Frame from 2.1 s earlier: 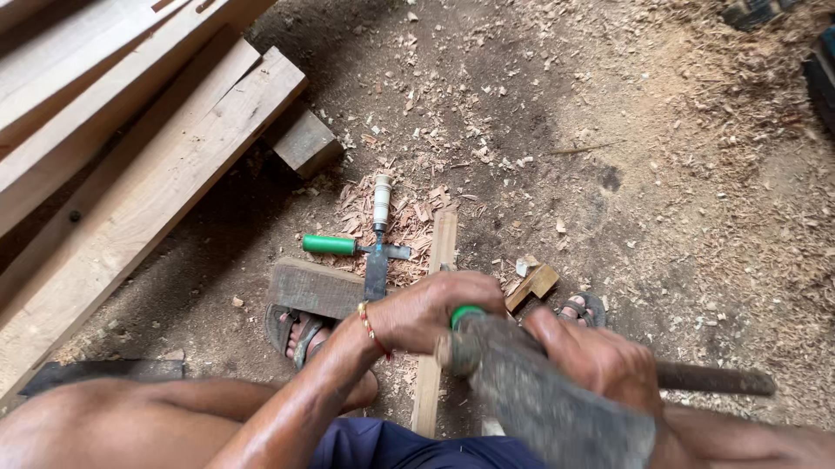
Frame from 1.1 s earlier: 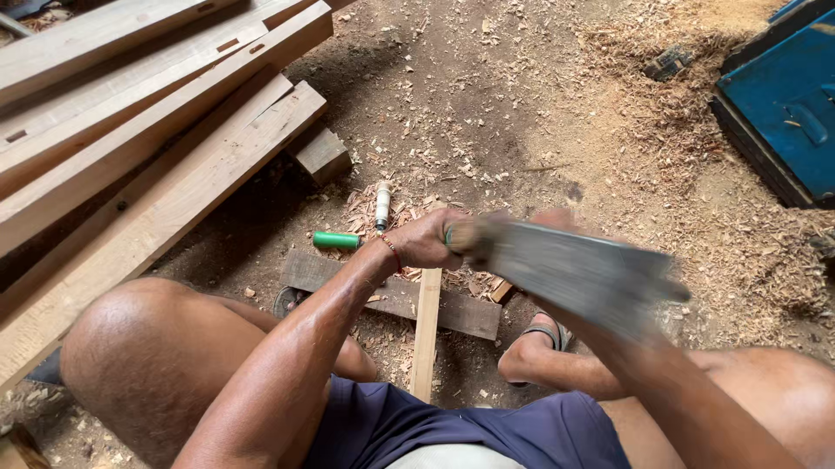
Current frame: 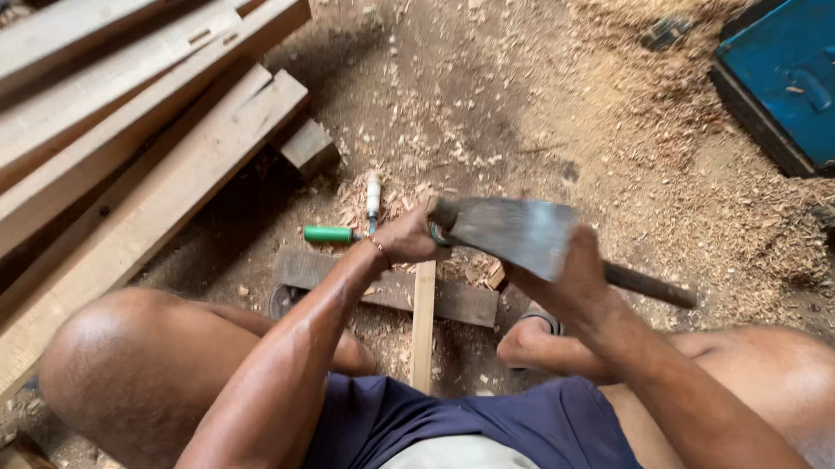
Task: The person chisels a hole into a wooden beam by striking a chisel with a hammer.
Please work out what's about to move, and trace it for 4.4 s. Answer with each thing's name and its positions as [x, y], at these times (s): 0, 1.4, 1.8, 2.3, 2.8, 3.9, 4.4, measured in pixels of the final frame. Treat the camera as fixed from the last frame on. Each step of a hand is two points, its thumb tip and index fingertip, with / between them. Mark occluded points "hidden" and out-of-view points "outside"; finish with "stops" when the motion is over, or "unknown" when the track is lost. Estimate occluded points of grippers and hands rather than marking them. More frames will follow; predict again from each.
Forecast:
green-handled chisel: [437, 233] [445, 240] [427, 196] [396, 124] [404, 174] [410, 191] [411, 189]
adze-style hammer with wooden handle: [528, 245] [606, 265] [648, 266] [673, 241] [637, 226] [646, 235] [634, 233]
left hand: [452, 258]/[457, 241] [471, 259]/[460, 241] [460, 193]/[442, 201] [427, 116]/[411, 126] [427, 195]/[432, 168] [426, 221]/[427, 200] [427, 221]/[427, 201]
right hand: [510, 239]/[508, 229] [514, 262]/[532, 257] [537, 246]/[562, 251] [605, 227]/[631, 231] [574, 222]/[600, 223] [530, 245]/[554, 249] [522, 249]/[545, 253]

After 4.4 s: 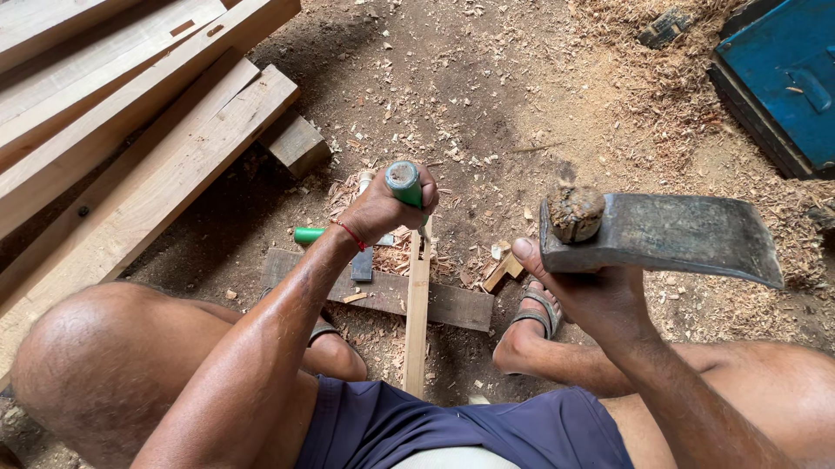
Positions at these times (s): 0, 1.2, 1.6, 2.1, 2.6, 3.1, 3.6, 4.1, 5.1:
green-handled chisel: [407, 191] [433, 248] [437, 242] [441, 235] [429, 232] [428, 173] [419, 200] [430, 215] [432, 245]
adze-style hammer with wooden handle: [633, 237] [545, 270] [522, 274] [530, 272] [519, 254] [549, 258] [596, 201] [563, 228] [524, 256]
left hand: [424, 223]/[424, 203] [448, 269]/[462, 248] [439, 267]/[472, 242] [447, 268]/[472, 228] [446, 254]/[453, 243] [457, 199]/[451, 184] [435, 228]/[438, 208] [445, 243]/[455, 228] [451, 263]/[462, 242]
right hand: [520, 252]/[543, 256] [486, 258]/[509, 236] [476, 263]/[500, 251] [495, 241]/[499, 238] [479, 242]/[483, 230] [491, 243]/[512, 231] [514, 236]/[523, 214] [504, 238]/[515, 222] [485, 241]/[499, 234]

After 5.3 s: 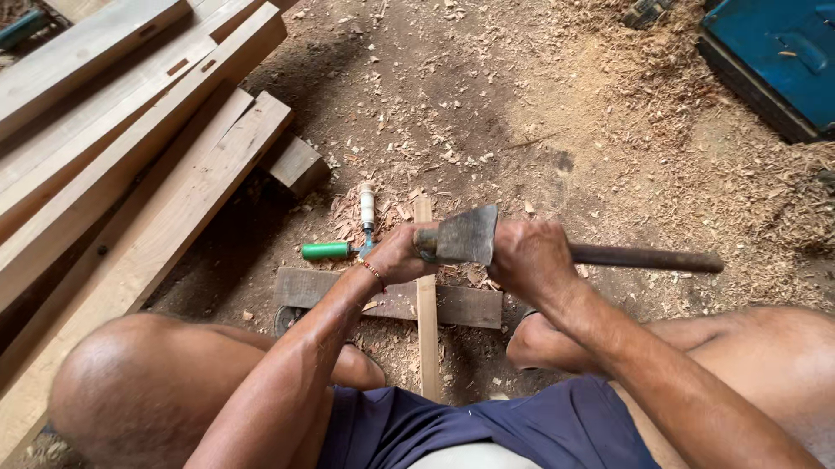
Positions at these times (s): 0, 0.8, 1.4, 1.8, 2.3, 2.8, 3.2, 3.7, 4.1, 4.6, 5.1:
green-handled chisel: [424, 250] [373, 161] [365, 175] [378, 194] [373, 207] [375, 209] [380, 216] [377, 233] hidden hidden hidden
adze-style hammer with wooden handle: [502, 244] [543, 310] [524, 298] [524, 314] [517, 321] [515, 321] [523, 291] [446, 200] [442, 218] [466, 226] [536, 257]
left hand: [447, 264]/[457, 239] [416, 147]/[405, 160] [400, 169]/[385, 168] [402, 202]/[391, 185] [391, 218]/[381, 201] [395, 220]/[384, 205] [407, 229]/[402, 214] [415, 241]/[412, 219] [427, 242]/[424, 236] [444, 245]/[442, 240] [451, 244]/[452, 234]
right hand: [478, 241]/[491, 234] [471, 316]/[485, 305] [477, 315]/[485, 325] [469, 337]/[478, 332] [456, 347]/[471, 337] [451, 349]/[469, 336] [461, 297]/[467, 288] [446, 197]/[447, 186] [449, 204]/[447, 198] [475, 244]/[470, 230] [488, 264]/[487, 234]

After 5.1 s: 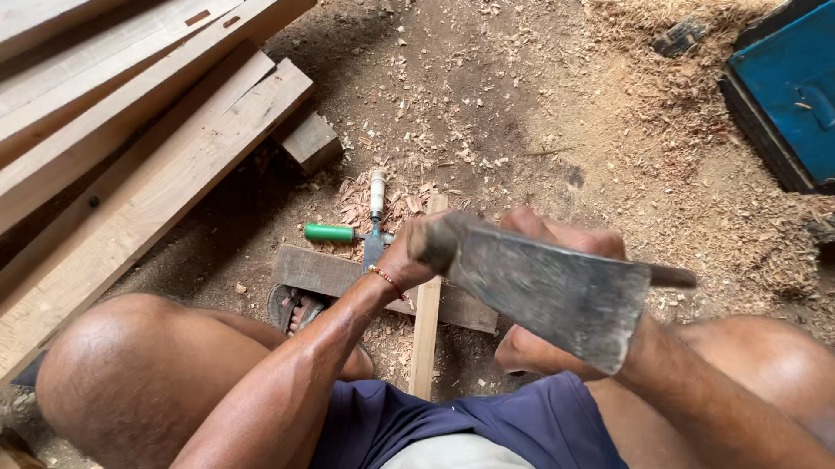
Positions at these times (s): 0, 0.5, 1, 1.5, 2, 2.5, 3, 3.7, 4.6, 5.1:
green-handled chisel: hidden hidden hidden [457, 220] [439, 205] [460, 160] [531, 200] [538, 232] [514, 230] [509, 229]
adze-style hammer with wooden handle: [548, 280] [504, 255] [479, 270] [574, 289] [545, 318] [555, 312] [760, 252] [760, 269] [611, 265] [607, 246]
left hand: [458, 249]/[460, 239] [471, 248]/[468, 227] [453, 246]/[461, 226] [494, 233]/[477, 222] [474, 209]/[456, 210] [498, 123]/[481, 128] [550, 232]/[555, 195] [524, 252]/[556, 220] [508, 249]/[540, 223] [503, 246]/[528, 230]
right hand: [499, 279]/[501, 250] [502, 242]/[507, 248] [499, 252]/[483, 235] [481, 281]/[491, 281] [474, 312]/[483, 314] [495, 309]/[499, 312] [679, 253]/[684, 254] [691, 241]/[713, 227] [582, 245]/[600, 240] [564, 253]/[567, 230]

